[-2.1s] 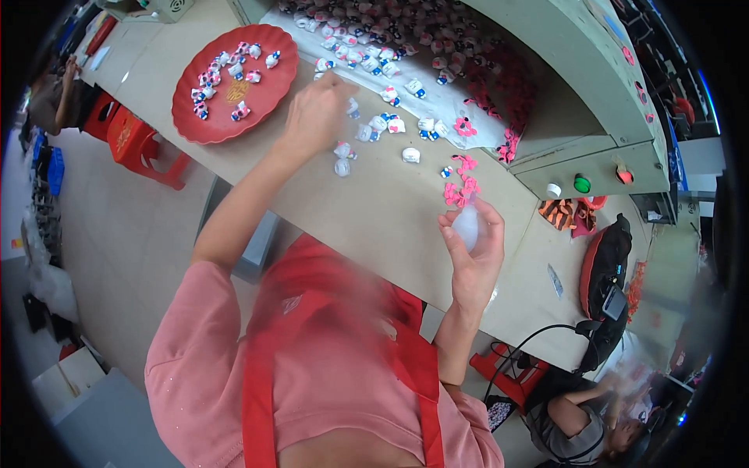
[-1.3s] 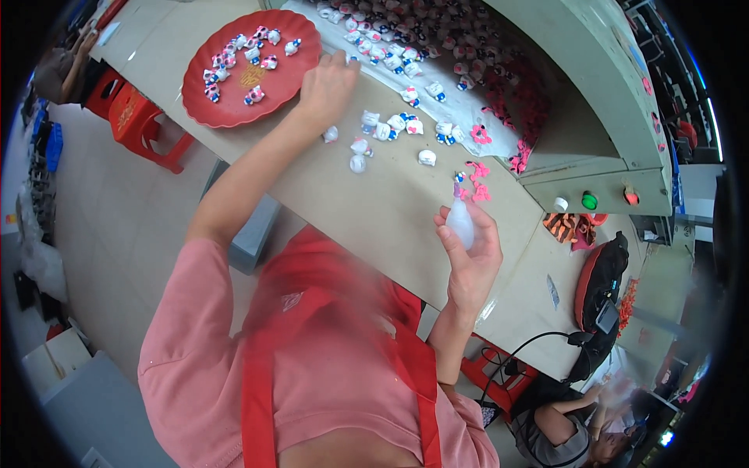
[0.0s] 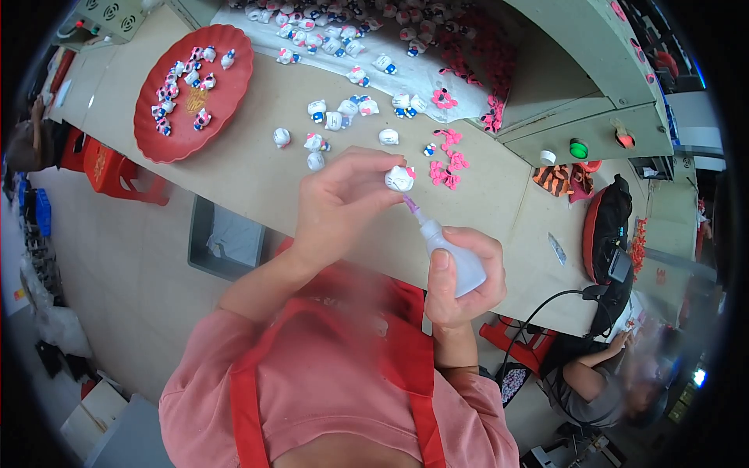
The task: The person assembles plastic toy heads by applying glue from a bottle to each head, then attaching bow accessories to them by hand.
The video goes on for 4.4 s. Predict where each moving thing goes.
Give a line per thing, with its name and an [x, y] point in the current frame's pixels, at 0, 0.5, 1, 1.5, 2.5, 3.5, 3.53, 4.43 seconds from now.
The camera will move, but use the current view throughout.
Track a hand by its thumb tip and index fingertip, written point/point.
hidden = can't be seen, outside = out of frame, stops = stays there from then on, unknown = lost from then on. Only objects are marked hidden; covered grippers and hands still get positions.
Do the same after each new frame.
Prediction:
translucent glue bottle with purple nozzle: [454, 260] [461, 259] [468, 258] [455, 249] [455, 177] [464, 223] [462, 222] [454, 213]
white cat toy figure: [400, 178] [404, 174] [408, 174] [397, 172] [396, 185] [407, 183] [407, 184] [412, 191]
small pink plastic accessory: hidden hidden hidden hidden [438, 169] [414, 201] [411, 200] hidden
left hand: [395, 195]/[398, 162] [393, 195]/[395, 156] [398, 191]/[402, 156] [392, 190]/[395, 155] [391, 198]/[392, 169] [401, 197]/[405, 170] [402, 197]/[406, 170] [402, 198]/[411, 178]

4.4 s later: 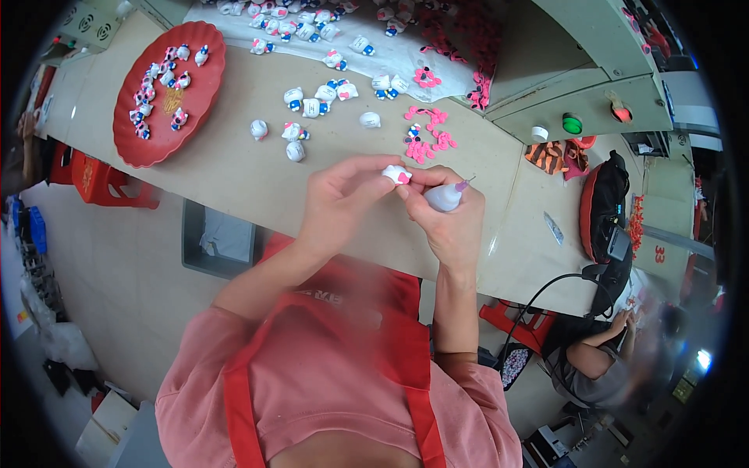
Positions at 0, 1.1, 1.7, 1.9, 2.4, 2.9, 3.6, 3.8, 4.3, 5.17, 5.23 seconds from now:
translucent glue bottle with purple nozzle: [444, 197] [433, 175] [614, 198] [613, 199] [642, 201] [607, 271] [612, 222] [616, 231] [614, 255] stops
white cat toy figure: [397, 175] [261, 140] [239, 97] [233, 86] stops
black waist bag: [609, 199] [609, 199] [604, 201] [602, 205] [617, 202] [617, 201] [616, 187] [614, 178] [625, 201] [633, 229] [635, 230]
black phone-like device with cable: [619, 243] [619, 243] [619, 243] [619, 243] [608, 261] [598, 251] [601, 236] [601, 238] [593, 248] [603, 251] [605, 250]
red scalloped plate: [590, 213] [590, 213] [590, 213] [590, 213] [599, 201] [624, 216] stops
left hand: [387, 183]/[396, 161] [260, 150]/[262, 128] [279, 124]/[269, 96] [499, 217]/[507, 195] [584, 204]/[574, 183] [603, 234]/[605, 198] [599, 214]/[594, 199] [602, 221]/[590, 203] [607, 243]/[598, 218] [606, 247]/[602, 229] [606, 248]/[603, 230]
right hand: [402, 188]/[409, 175] [422, 168]/[427, 162] [601, 205]/[616, 208] [606, 212]/[617, 207] [631, 209]/[635, 210] [592, 276]/[615, 258] [602, 217]/[626, 220] [614, 224]/[613, 224] [617, 248]/[613, 251] [616, 257]/[611, 261] [615, 254]/[612, 259]

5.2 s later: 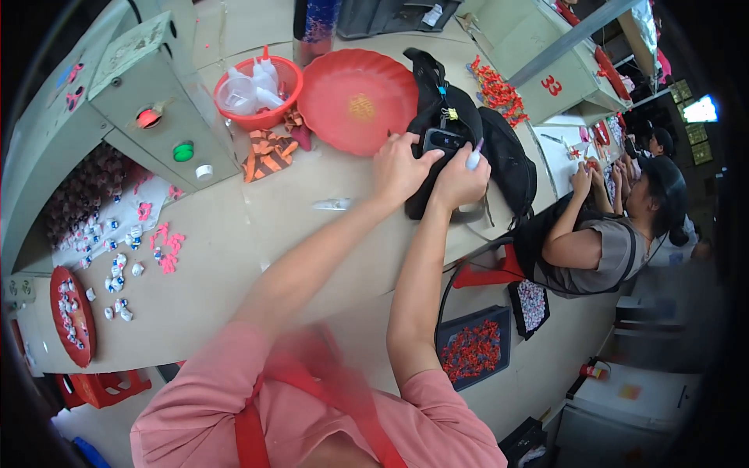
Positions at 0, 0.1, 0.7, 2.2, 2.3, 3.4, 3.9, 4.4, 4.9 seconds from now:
translucent glue bottle with purple nozzle: [474, 158] [477, 155] [476, 147] [202, 285] [197, 291] [182, 298] [176, 302] [174, 300] [181, 304]
white cat toy figure: [126, 315] [126, 315] [126, 315] [126, 315] [126, 315] [126, 315] [114, 317] [72, 339] [43, 355]
black waist bag: [445, 108] [449, 106] [444, 126] [291, 191] stops
black phone-like device with cable: [435, 164] [437, 161] [441, 164] [339, 224] stops
red scalloped plate: [359, 103] [359, 103] [368, 98] [49, 350] stops
left hand: [438, 156]/[418, 144] [436, 158]/[419, 145] [359, 112]/[371, 134] [132, 314]/[101, 301] [133, 313]/[103, 298] [93, 319]/[82, 313] [120, 317]/[125, 295] [53, 327]/[46, 323] [106, 299]/[104, 284]
right hand: [472, 150]/[475, 157] [472, 146]/[476, 154] [472, 129]/[478, 133] [185, 263]/[188, 255] [181, 271]/[184, 263] [175, 307]/[171, 284] [176, 314]/[172, 283] [173, 311]/[170, 287] [181, 314]/[178, 286]

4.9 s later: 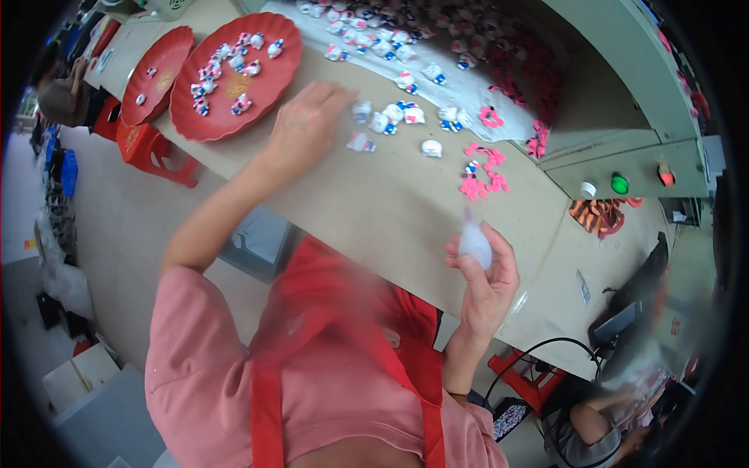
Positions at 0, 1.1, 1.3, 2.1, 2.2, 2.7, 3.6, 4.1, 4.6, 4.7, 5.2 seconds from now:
translucent glue bottle with purple nozzle: [474, 245] [521, 272] [518, 268] [510, 259] [509, 262] [481, 287] [465, 289] [486, 269] [585, 231] [580, 243] [484, 267]
white cat toy figure: hidden [312, 98] [277, 86] [161, 60] [161, 60] hidden hidden hidden hidden hidden hidden
white cat toy figure: [360, 143] [360, 143] [360, 143] [360, 143] [360, 143] [422, 193] [430, 209] [425, 203] [464, 225] [461, 222] [459, 220]
orange and brown striped cloth: [594, 216] [594, 216] [594, 216] [594, 216] [594, 216] [594, 216] [594, 216] [594, 216] [584, 217] [568, 229] [463, 225]
left hand: [325, 113]/[346, 98] [302, 96]/[313, 79] [175, 51]/[173, 48] [324, 119]/[322, 100] [363, 150]/[363, 130] [421, 216]/[426, 171] [423, 229]/[433, 190] [416, 223]/[424, 182] [450, 239]/[462, 204] [453, 240]/[464, 205] [453, 248]/[463, 218]
right hand: [466, 254]/[485, 227] [522, 279]/[530, 259] [520, 268]/[526, 249] [513, 260]/[516, 243] [512, 266]/[515, 246] [469, 281]/[495, 262] [454, 277]/[474, 262] [475, 268]/[492, 253] [577, 229]/[584, 229] [565, 233]/[568, 232] [458, 240]/[460, 236]

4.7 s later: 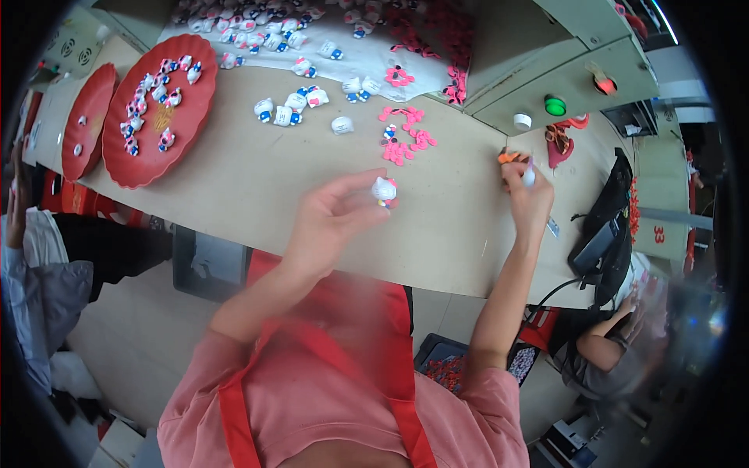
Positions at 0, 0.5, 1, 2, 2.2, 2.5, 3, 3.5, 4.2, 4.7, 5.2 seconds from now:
translucent glue bottle with purple nozzle: [529, 175] [420, 230] [471, 223] [423, 273] [434, 274] [505, 220] [487, 235] [508, 232] [477, 231] [516, 216] [454, 236]
white cat toy figure: [384, 191] [378, 189] [371, 188] [359, 195] [360, 193] [368, 194] [437, 206] [443, 235] [422, 228] [419, 214] [374, 187]
orange and brown striped cloth: [511, 165] [381, 194] [516, 187] [516, 187] [516, 187] [516, 187] [450, 203] [475, 214] [440, 223] [464, 203] [523, 177]
left hand: [381, 212]/[384, 173] [381, 220]/[384, 185] [368, 211]/[373, 167] [356, 221]/[359, 173] [358, 218]/[359, 170] [359, 211]/[369, 172] [428, 221]/[437, 186] [425, 248]/[441, 214] [412, 239]/[422, 205] [407, 227]/[419, 188] [372, 210]/[377, 164]
right hand: [509, 170]/[513, 168] [385, 210]/[385, 206] [462, 220]/[487, 188] [398, 262]/[417, 243] [412, 262]/[428, 241] [485, 214]/[489, 208] [455, 214]/[463, 206] [479, 209]/[479, 206] [442, 210]/[443, 207] [495, 198]/[497, 195] [446, 240]/[463, 213]

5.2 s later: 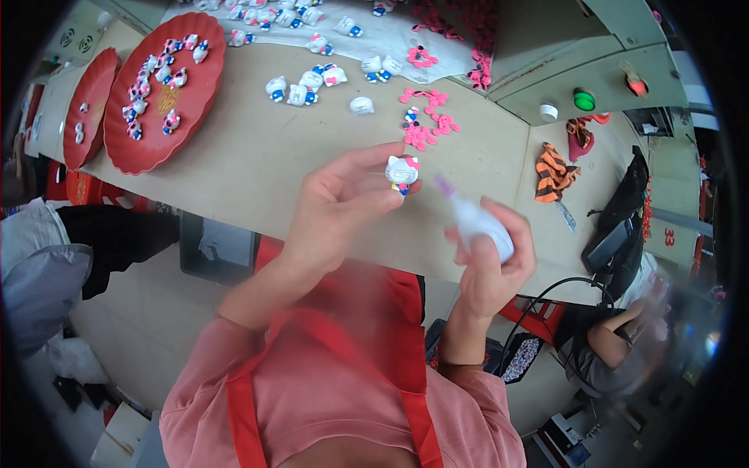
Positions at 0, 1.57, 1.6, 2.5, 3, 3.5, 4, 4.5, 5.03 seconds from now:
translucent glue bottle with purple nozzle: [480, 228] [474, 265] [475, 265] [466, 261] [441, 148] [482, 210] [456, 202] [443, 199] [444, 198]
white cat toy figure: [401, 173] [399, 177] [399, 177] [395, 176] [360, 166] [387, 170] [396, 180] [386, 175] [390, 178]
small pink plastic accessory: hidden hidden hidden hidden [419, 140] [418, 191] [395, 193] hidden hidden
left hand: [397, 198]/[402, 148] [389, 196]/[397, 147] [390, 195]/[398, 147] [386, 195]/[393, 146] [340, 176]/[364, 151] [381, 193]/[383, 148] [385, 199]/[393, 161] [376, 186]/[386, 161] [382, 187]/[392, 165]
right hand: [472, 232]/[490, 204] [460, 251]/[476, 239] [460, 251]/[475, 238] [449, 246]/[466, 237] [434, 150]/[442, 139] [426, 197]/[431, 181] [408, 192]/[419, 180] [398, 189]/[405, 171] [402, 189]/[410, 179]

